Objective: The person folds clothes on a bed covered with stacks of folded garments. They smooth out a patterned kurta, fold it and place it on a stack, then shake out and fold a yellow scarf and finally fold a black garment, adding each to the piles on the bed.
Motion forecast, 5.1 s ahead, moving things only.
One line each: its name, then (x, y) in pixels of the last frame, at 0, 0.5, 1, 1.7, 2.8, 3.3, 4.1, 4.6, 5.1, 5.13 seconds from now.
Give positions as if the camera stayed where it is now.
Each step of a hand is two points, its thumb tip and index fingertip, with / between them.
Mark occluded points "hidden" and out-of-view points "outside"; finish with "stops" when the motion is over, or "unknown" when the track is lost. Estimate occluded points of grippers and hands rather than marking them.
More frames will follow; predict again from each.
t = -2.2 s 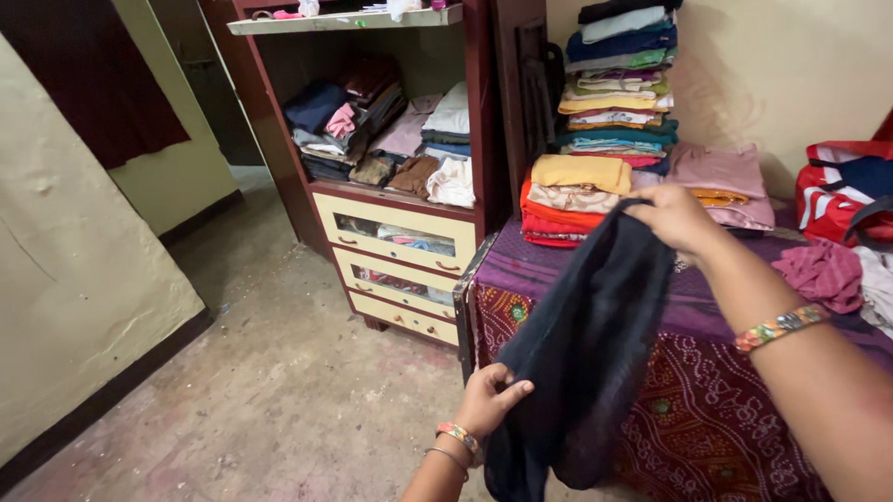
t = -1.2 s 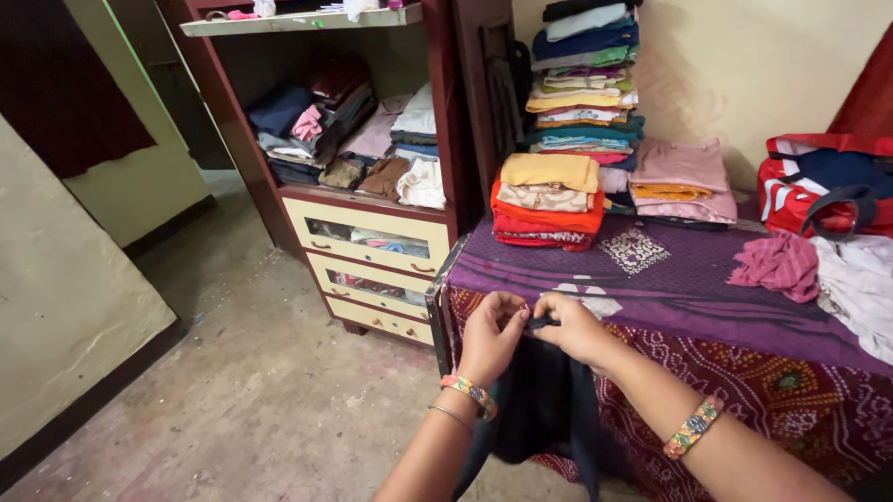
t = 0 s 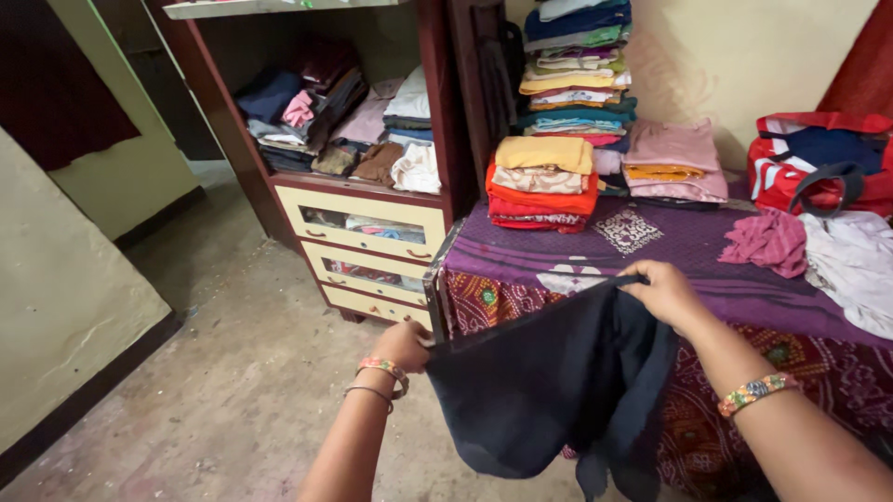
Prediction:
black garment: (558, 383) (565, 372) (566, 367) (501, 390) (498, 393) (503, 387) (511, 339) (534, 319) (516, 343) (512, 349)
left hand: (423, 350)/(427, 342) (436, 359)/(451, 355) (451, 352)/(435, 342) (416, 314)/(409, 302) (475, 317)/(486, 315) (472, 354)/(466, 347) (441, 385)/(435, 358) (468, 387)/(477, 369) (400, 349)/(406, 323) (394, 342)/(401, 316)
right hand: (624, 289)/(621, 280) (629, 280)/(628, 273) (641, 283)/(637, 276) (534, 277)/(540, 269) (490, 324)/(484, 312) (494, 282)/(485, 285) (555, 200)/(543, 201) (564, 191)/(552, 192) (625, 214)/(618, 213) (627, 220)/(619, 220)

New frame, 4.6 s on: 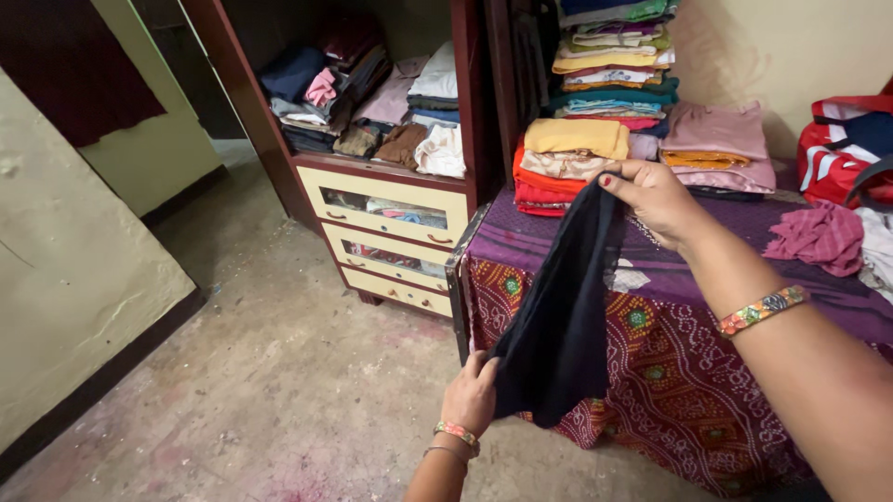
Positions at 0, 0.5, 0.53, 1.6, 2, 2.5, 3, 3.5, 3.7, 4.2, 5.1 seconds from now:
black garment: (561, 314) (539, 337) (534, 343) (488, 330) (494, 340) (504, 346) (492, 370) (491, 347) (497, 343) (510, 366) (524, 333)
left hand: (487, 379)/(497, 361) (418, 336)/(425, 311) (413, 329)/(421, 303) (337, 268)/(342, 255) (341, 264)/(350, 255) (308, 291)/(313, 292) (386, 266)/(382, 258) (499, 255)/(476, 229) (509, 258)/(488, 229) (518, 250)/(524, 237) (488, 255)/(496, 239)
right hand: (603, 179)/(590, 180) (665, 206)/(656, 205) (665, 213)/(657, 212) (654, 226)/(644, 224) (660, 211)/(650, 210) (717, 214)/(703, 208) (574, 221)/(570, 218) (500, 238)/(487, 236) (516, 228)/(504, 224) (531, 257)/(534, 211) (592, 274)/(584, 257)

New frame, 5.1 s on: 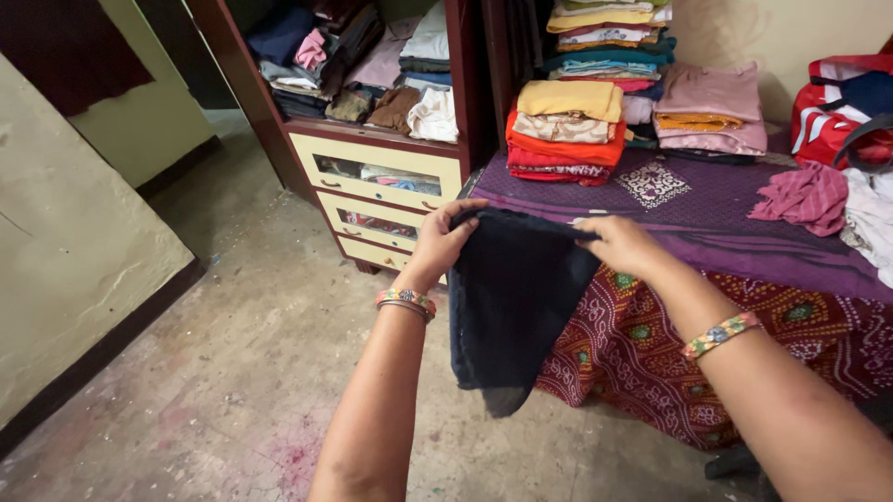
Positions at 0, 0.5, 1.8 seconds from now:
black garment: (512, 300) (536, 294) (515, 340)
left hand: (477, 222)/(485, 206) (465, 239)/(480, 220) (501, 279)/(540, 289)
right hand: (581, 242)/(573, 225) (592, 228)/(579, 218) (559, 291)/(555, 288)

